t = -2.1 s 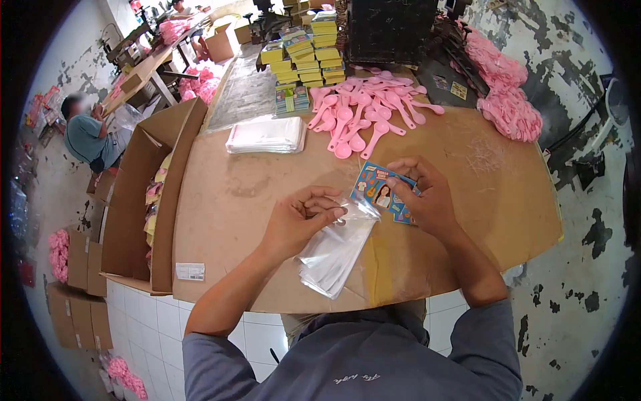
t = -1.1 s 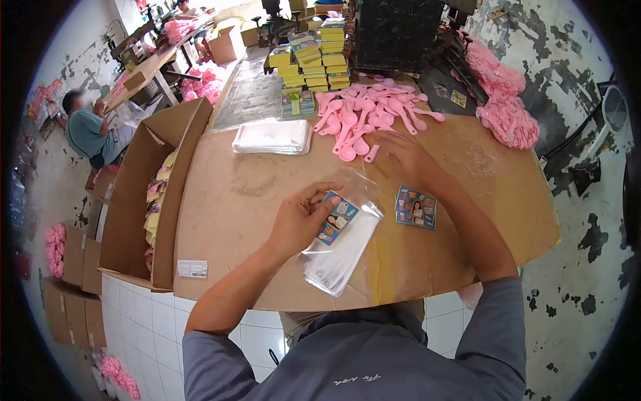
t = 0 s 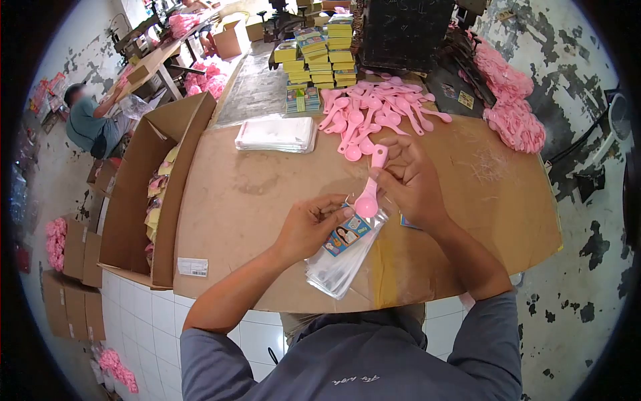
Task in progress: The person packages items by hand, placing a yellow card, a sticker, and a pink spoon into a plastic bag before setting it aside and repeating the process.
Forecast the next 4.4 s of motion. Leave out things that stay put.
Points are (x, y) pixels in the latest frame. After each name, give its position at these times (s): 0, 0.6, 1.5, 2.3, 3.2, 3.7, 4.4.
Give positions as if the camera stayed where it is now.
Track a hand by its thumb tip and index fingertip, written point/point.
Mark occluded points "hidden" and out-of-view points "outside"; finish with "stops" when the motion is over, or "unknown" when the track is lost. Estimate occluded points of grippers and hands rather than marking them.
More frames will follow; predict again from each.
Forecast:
blue picture card with yellow back: (347, 234) (341, 230) (354, 231) (345, 224) (353, 218) (361, 220) (360, 217)
pink plastic spoon: (373, 183) (337, 245) (343, 257) hidden (353, 244) (360, 251) (357, 250)
clear plastic bag: (346, 233) (342, 231) (353, 223) (346, 211) (352, 213) (360, 221) (360, 221)
left hand: (350, 213)/(355, 203) (344, 207)/(350, 207) (340, 207)/(348, 188) (330, 197)/(335, 179) (331, 192)/(330, 168) (336, 204)/(341, 195) (337, 204)/(342, 193)
right hand: (374, 171)/(381, 142) (369, 195)/(360, 185) (363, 178)/(365, 164) (495, 160)/(490, 162) (364, 206)/(353, 185) (375, 194)/(367, 190) (377, 205)/(369, 186)

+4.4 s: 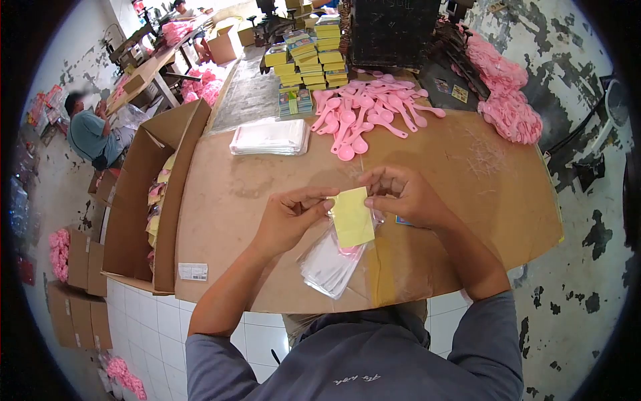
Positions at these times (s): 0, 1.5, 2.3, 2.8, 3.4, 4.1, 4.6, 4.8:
blue picture card with yellow back: (402, 220) (386, 221) (362, 223) (351, 193) (329, 222) (330, 220) (335, 234) (334, 234)
pink plastic spoon: (360, 131) (360, 131) (360, 131) (360, 131) (360, 131) (362, 165) (361, 175) (362, 173)
clear plastic bag: hidden (342, 234) (340, 243) (341, 223) (330, 220) (331, 213) (335, 234) (334, 235)
left hand: (329, 204)/(334, 193) (333, 210)/(328, 199) (349, 226)/(347, 195) (338, 208)/(335, 185) (333, 205)/(332, 184) (330, 200)/(323, 170) (338, 207)/(343, 195) (338, 208)/(343, 196)
right hand: (369, 203)/(360, 185) (388, 220)/(381, 212) (369, 215)/(358, 201) (372, 189)/(366, 171) (354, 203)/(345, 196) (363, 145)/(360, 129) (368, 162)/(370, 135) (372, 159)/(375, 131)

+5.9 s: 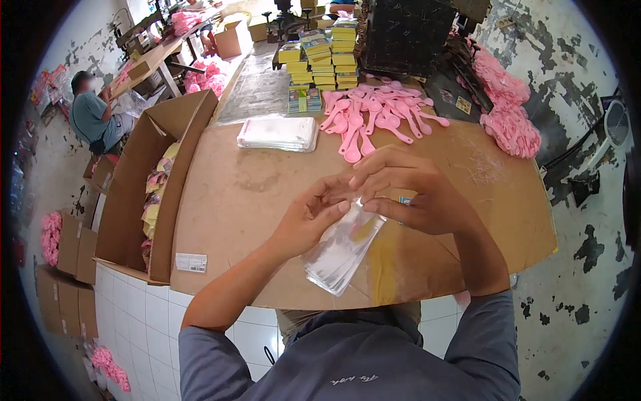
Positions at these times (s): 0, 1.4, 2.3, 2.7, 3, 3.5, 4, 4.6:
blue picture card with yellow back: (353, 227) (352, 243) (351, 222) (353, 221) (355, 218) (354, 215) (361, 221) (365, 223)
pink plastic spoon: hidden (341, 266) (356, 244) (352, 242) (352, 242) (354, 235) (357, 251) (361, 251)
clear plastic bag: (349, 227) (353, 231) (352, 209) (355, 208) (356, 207) (356, 204) (361, 220) (365, 225)
left hand: (347, 207)/(356, 186) (348, 217)/(353, 189) (336, 198)/(338, 174) (338, 194)/(344, 184) (342, 200)/(346, 188) (340, 197)/(346, 191) (345, 200)/(350, 192) (340, 203)/(347, 199)
right hand: (371, 203)/(367, 196) (376, 192)/(376, 176) (505, 167)/(500, 159) (505, 163)/(501, 153) (501, 162)/(496, 149) (474, 154)/(460, 153) (374, 203)/(366, 193) (386, 198)/(376, 198)

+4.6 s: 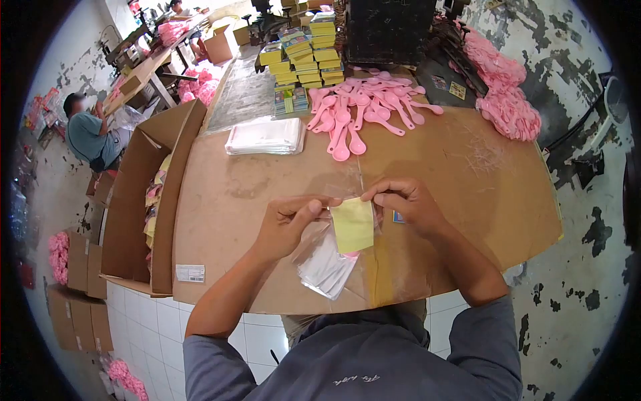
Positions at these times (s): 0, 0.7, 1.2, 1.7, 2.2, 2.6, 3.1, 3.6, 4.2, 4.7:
blue picture card with yellow back: (353, 226) (350, 219) (340, 198) hidden hidden hidden hidden hidden hidden hidden
blue picture card with yellow back: (399, 217) (399, 217) (399, 217) (412, 210) (413, 206) (413, 201) (373, 198) (357, 202) (343, 238) (319, 232)
pink plastic spoon: (351, 255) (348, 251) (342, 237) hidden hidden hidden hidden hidden hidden hidden
clear plastic bag: (353, 228) (350, 223) (341, 205) hidden hidden hidden hidden hidden hidden hidden
clear plastic bag: hidden hidden hidden (338, 246) (323, 204) (320, 223) (334, 237) (337, 237) (337, 244) (332, 218)
left hand: (324, 207)/(333, 201) (326, 204)/(334, 192) (322, 209)/(326, 193) (319, 206)/(311, 193) (318, 191)/(309, 167) (329, 205)/(318, 167) (339, 218)/(330, 175) (342, 226)/(336, 179) (344, 229)/(342, 185) (331, 206)/(324, 174)
right hand: (373, 198)/(363, 198) (368, 211)/(362, 183) (374, 206)/(365, 169) (419, 211)/(415, 188) (422, 200)/(420, 193) (425, 189)/(421, 181) (400, 189)/(395, 179) (391, 181)/(380, 171) (360, 213)/(355, 201) (360, 153)/(352, 141)

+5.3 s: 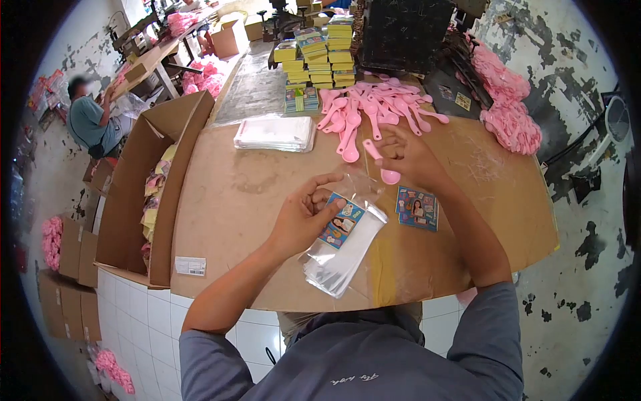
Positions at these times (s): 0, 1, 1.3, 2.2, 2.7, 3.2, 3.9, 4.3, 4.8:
blue picture card with yellow back: (340, 222) (344, 226) (343, 225) (346, 233) (338, 226) (362, 232) (350, 232) (348, 239) (346, 228)
pink plastic spoon: (381, 163) (370, 175) (375, 170) (370, 177) (333, 230) (335, 240) (338, 256) (328, 261) (345, 254)
clear plastic bag: (342, 215) (341, 231) (342, 229) (344, 235) (338, 217) (355, 226) (350, 220) (343, 240) (347, 216)
left hand: (342, 203)/(341, 179) (347, 215)/(350, 186) (348, 218)/(351, 186) (351, 215)/(356, 187) (340, 199)/(335, 171) (343, 210)/(343, 171) (340, 206)/(346, 185) (342, 215)/(341, 182) (335, 200)/(335, 170)
right hand: (377, 163)/(379, 127) (366, 172)/(366, 135) (372, 164)/(372, 133) (369, 164)/(375, 136) (369, 181)/(358, 172) (370, 198)/(367, 192) (377, 162)/(378, 151) (354, 199)/(354, 183) (500, 153)/(494, 149)

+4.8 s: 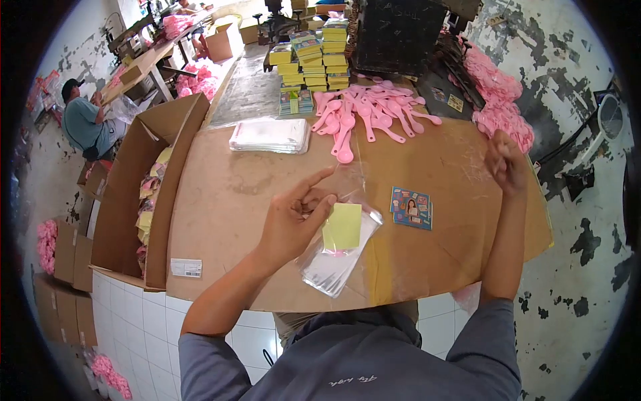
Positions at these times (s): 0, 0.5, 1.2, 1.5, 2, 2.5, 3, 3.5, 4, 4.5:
blue picture card with yellow back: (343, 227) (344, 223) (355, 220) (359, 220) (358, 220) (353, 208) (190, 116) hidden hidden hidden
blue picture card with yellow back: (412, 208) (412, 208) (412, 208) (412, 208) (412, 208) (412, 208) (412, 208) (418, 198) (385, 233) (386, 229)
pink plastic spoon: (342, 252) (343, 249) (351, 249) (355, 248) (356, 247) (353, 235) (222, 126) hidden hidden hidden
clear plastic bag: (344, 215) (345, 212) (355, 223) (359, 223) (358, 222) (353, 211) (199, 119) hidden hidden hidden
clear plastic bag: hidden hidden hidden hidden hidden hidden (340, 246) (342, 245) (341, 239) (341, 222)
left hand: (331, 199)/(330, 170) (330, 193)/(333, 174) (337, 202)/(343, 191) (334, 204)/(344, 196) (337, 204)/(345, 195) (342, 202)/(343, 183) (208, 143)/(210, 130) (343, 220)/(332, 212) (341, 215)/(335, 210) (328, 197)/(328, 184)
right hand: (492, 152)/(487, 148) (423, 182)/(419, 157) (372, 197)/(365, 191) (381, 198)/(370, 194) (376, 204)/(368, 193) (372, 212)/(360, 186) (417, 187)/(413, 171) (422, 201)/(421, 191) (383, 233)/(375, 228) (383, 227)/(375, 219)

